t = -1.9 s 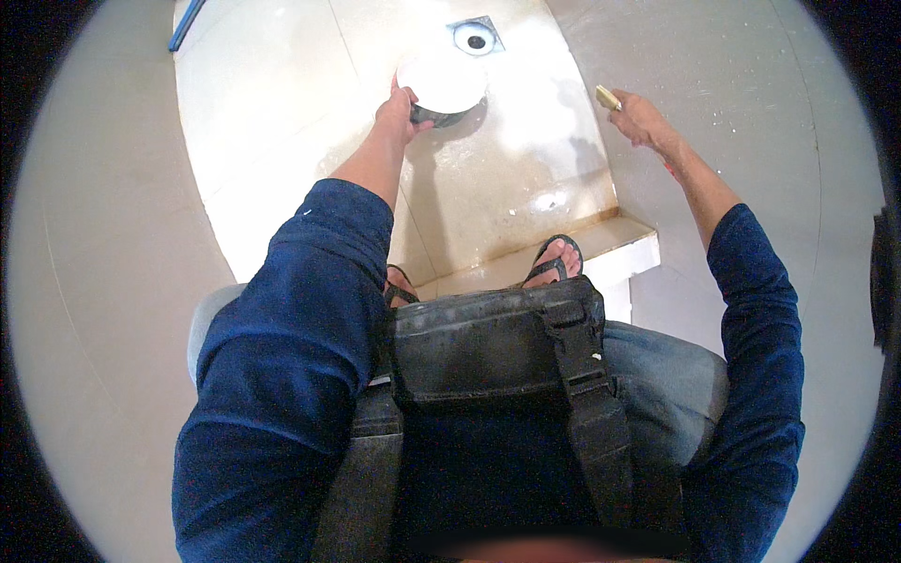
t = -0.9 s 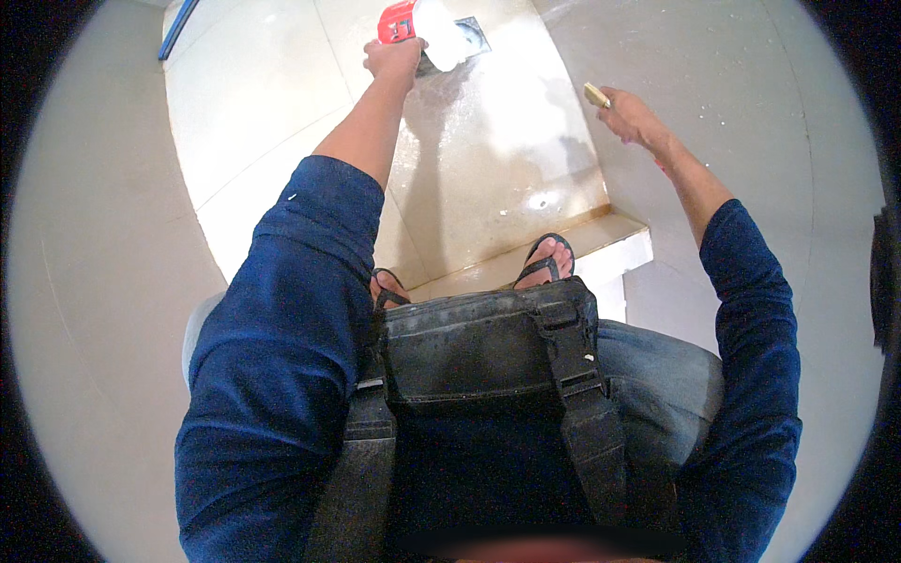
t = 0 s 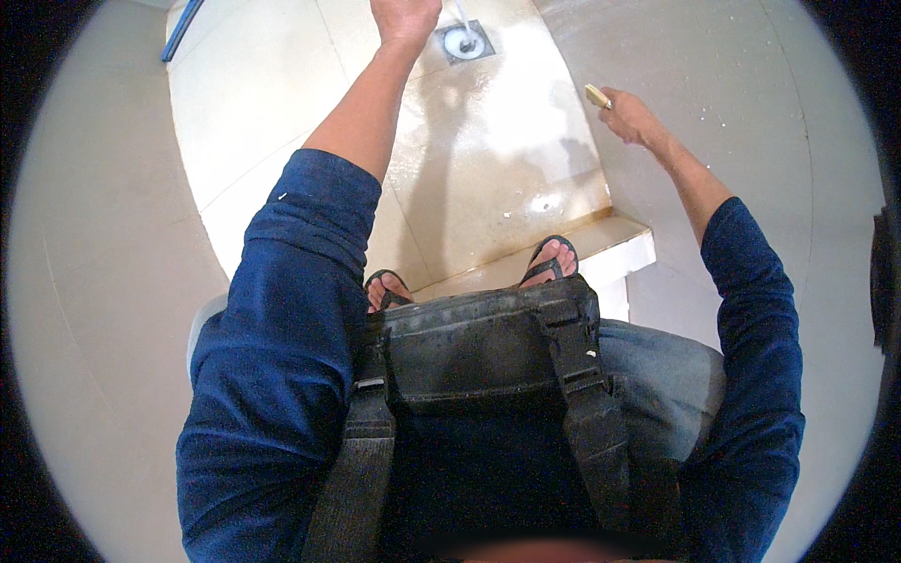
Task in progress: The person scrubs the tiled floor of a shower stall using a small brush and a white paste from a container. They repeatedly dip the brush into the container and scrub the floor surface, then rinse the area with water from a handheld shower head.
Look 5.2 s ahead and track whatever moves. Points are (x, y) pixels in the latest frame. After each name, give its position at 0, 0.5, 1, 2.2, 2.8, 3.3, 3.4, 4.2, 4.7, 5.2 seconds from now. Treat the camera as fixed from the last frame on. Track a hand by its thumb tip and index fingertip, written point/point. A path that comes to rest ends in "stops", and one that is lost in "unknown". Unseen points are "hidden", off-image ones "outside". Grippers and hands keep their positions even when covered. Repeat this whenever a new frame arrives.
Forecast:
small white plastic tub with red and green label: (429, 27) (448, 41) (432, 73) (434, 96) (451, 89) (445, 67) (442, 74) (440, 43) outside hidden
left hand: outside (420, 59)/(420, 67) (408, 96)/(403, 99) (401, 94)/(394, 100) (416, 97)/(416, 103) (420, 96)/(421, 93) (419, 99)/(416, 96) (429, 56)/(419, 59) (444, 13)/outside outside
right hand: (603, 113)/(600, 95) (606, 113)/(601, 106) (608, 114)/(604, 104) (606, 113)/(603, 101) (609, 113)/(605, 100) (610, 112)/(607, 103) (609, 113)/(606, 104) (611, 115)/(610, 104) (617, 118)/(616, 108) (615, 111)/(613, 98)

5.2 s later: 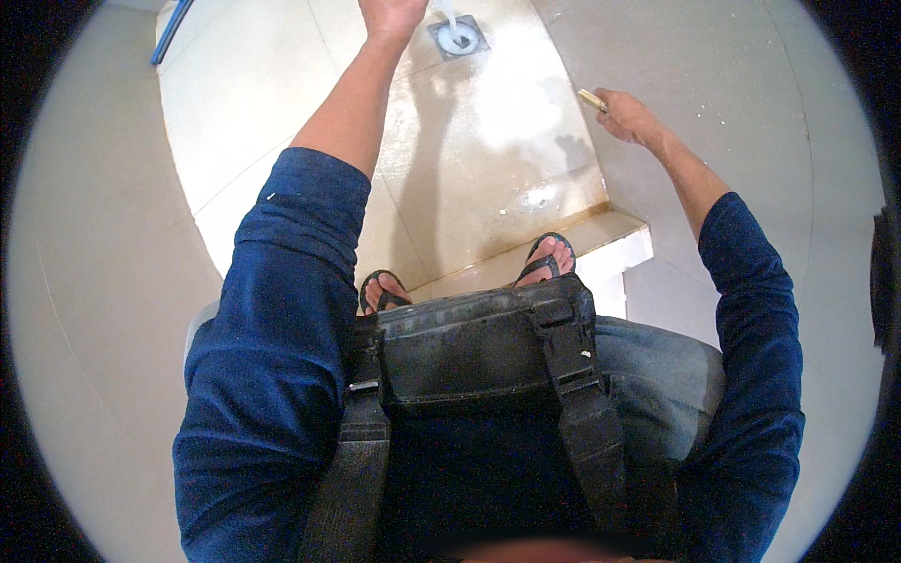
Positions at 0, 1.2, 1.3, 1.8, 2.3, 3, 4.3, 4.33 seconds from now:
paintbrush with orange-tipped wooden handle: (601, 106) (499, 69) (503, 65) (467, 18) (544, 46) (564, 52) stops
left hand: outside (473, 9)/(490, 14) (487, 15)/(501, 12) outside (487, 8)/(480, 7) (491, 4)/(489, 3) (489, 21)/(487, 25) (495, 23)/(491, 28)
right hand: (602, 115)/(600, 101) (471, 26)/(466, 26) (477, 25)/(470, 26) (475, 33)/(466, 9) (475, 50)/(461, 31) (509, 62)/(491, 35) (495, 64)/(478, 43) (495, 67)/(480, 48)

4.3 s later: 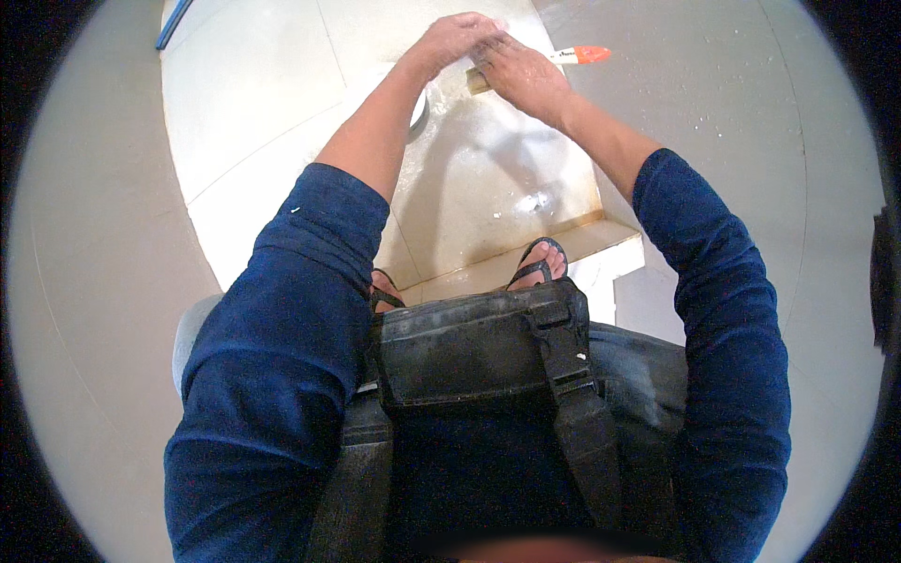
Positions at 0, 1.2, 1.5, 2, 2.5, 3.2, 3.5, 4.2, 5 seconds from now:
small white plastic tub with red and green label: (405, 107) (405, 107) (379, 111) (467, 126) (467, 126) (467, 126) (467, 126) (464, 124) (460, 101)
paintbrush with orange-tipped wooden handle: (556, 59) (499, 62) (510, 67) (521, 80) (501, 66) (483, 74) (476, 57) (580, 82) (624, 122)
left hand: (494, 27)/(491, 32) (403, 75)/(400, 74) (399, 149)/(396, 137) (462, 40)/(488, 50) (475, 17)/(506, 30) (487, 32)/(491, 29) (454, 23)/(457, 30) (427, 130)/(428, 139) (427, 101)/(427, 105)
right hand: (493, 70)/(479, 51) (463, 33)/(463, 34) (469, 25)/(462, 27) (486, 45)/(475, 38) (478, 24)/(476, 14) (479, 38)/(471, 7) (473, 44)/(474, 46) (558, 91)/(571, 100) (611, 130)/(618, 136)

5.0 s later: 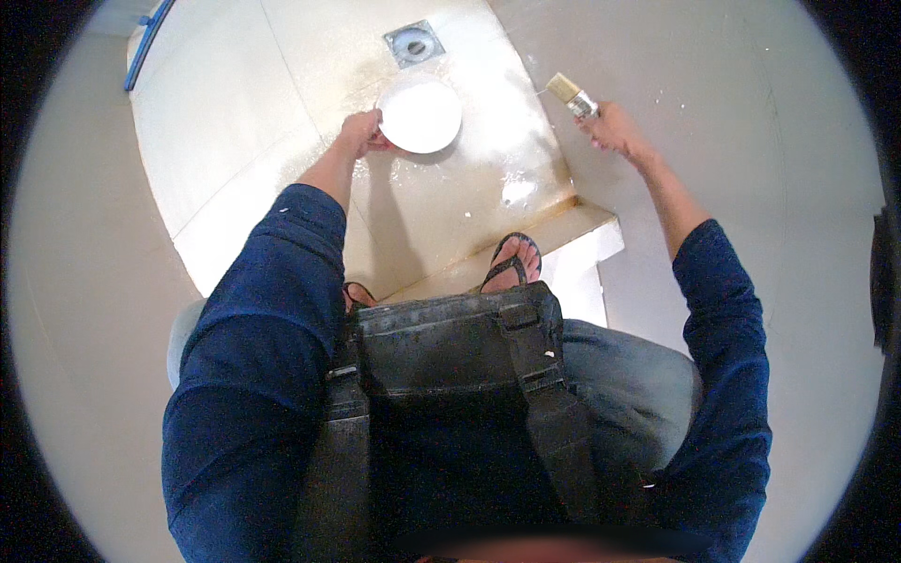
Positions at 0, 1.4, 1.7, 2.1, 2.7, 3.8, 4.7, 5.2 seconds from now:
small white plastic tub with red and green label: (420, 114) outside outside (393, 8) (377, 69) (385, 86) (380, 62) (385, 43)
paintbrush with orange-tipped wooden handle: (590, 111) (593, 94) (588, 91) (583, 87) (580, 94) stops
left hand: (384, 117)/(384, 120) (391, 1)/outside outside (356, 21)/(333, 8) (342, 84)/(337, 85) (340, 93)/(334, 95) (344, 78)/(341, 82) (355, 58)/(350, 56)
right hand: (578, 121)/(586, 125) (588, 101)/(589, 97) (590, 99)/(589, 95) (584, 96)/(583, 92) (580, 100)/(581, 97) stops

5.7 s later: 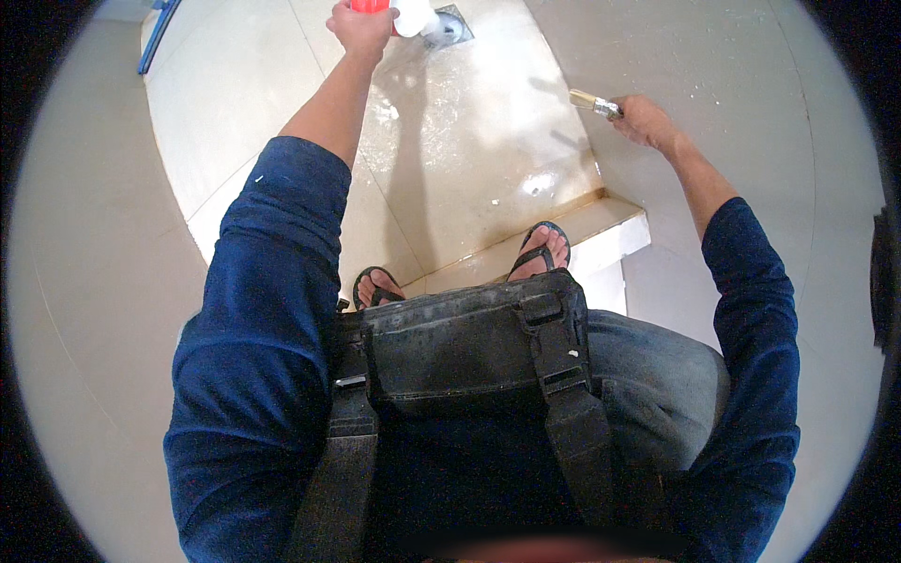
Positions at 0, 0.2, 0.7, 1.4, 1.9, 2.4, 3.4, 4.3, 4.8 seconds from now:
small white plastic tub with red and green label: (393, 11) (383, 3) (385, 21) (386, 42) (400, 42) (465, 38) (439, 36) stops
paintbrush with orange-tipped wooden handle: (614, 111) (611, 106) (612, 105) (607, 103) (556, 81) (471, 3) (423, 62) (479, 54) (425, 64)
left hand: (387, 13)/(352, 1) outside outside (373, 74)/(346, 68) (390, 75)/(372, 68) (441, 75)/(433, 56) (407, 70)/(405, 49) (398, 67)/(390, 34) (405, 68)/(407, 59)
right hand: (616, 117)/(614, 113) (614, 115)/(612, 109) (615, 114)/(614, 111) (613, 110)/(609, 105) (557, 96)/(540, 73) (462, 19)/(466, 14) (444, 77)/(439, 70) (486, 39)/(477, 36) (452, 60)/(417, 64)

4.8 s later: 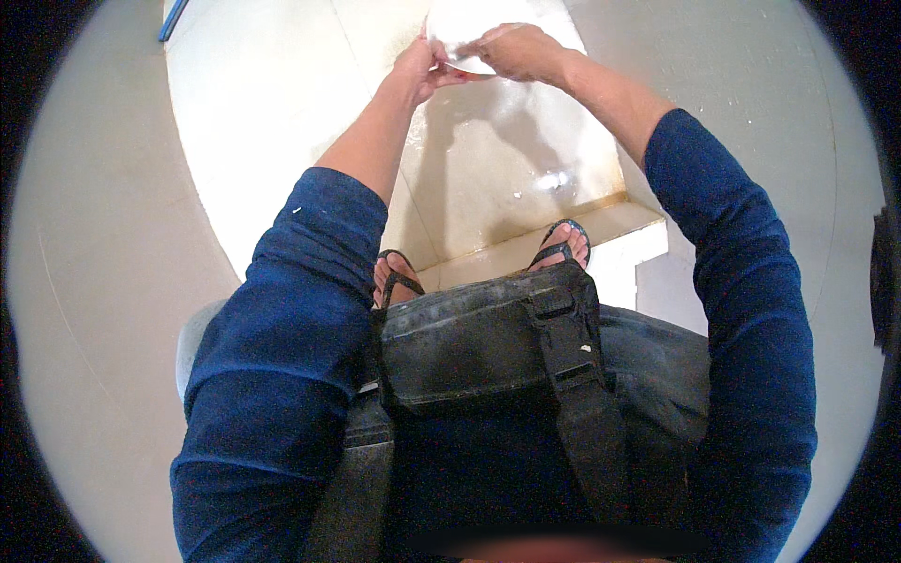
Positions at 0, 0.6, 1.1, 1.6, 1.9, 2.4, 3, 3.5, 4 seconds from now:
small white plastic tub with red and green label: (480, 30) (479, 39) (491, 43) (494, 37) (465, 49) (451, 46) (432, 6) outside outside
paintbrush with orange-tipped wooden handle: (465, 53) (462, 61) (468, 29) (515, 11) (498, 32) (492, 39) (608, 51) (606, 55) (600, 53)
left hand: (445, 55)/(447, 49) (441, 64)/(443, 59) (457, 66)/(458, 56) (459, 62)/(460, 47) (443, 71)/(441, 50) (428, 72)/(423, 61) (435, 18)/(405, 16) outside outside
right hand: (490, 52)/(456, 52) (497, 67)/(475, 64) (489, 43)/(476, 40) (514, 20)/(518, 21) (507, 33)/(502, 49) (527, 48)/(501, 30) (626, 69)/(615, 50) (623, 69)/(611, 51) (619, 67)/(606, 48)

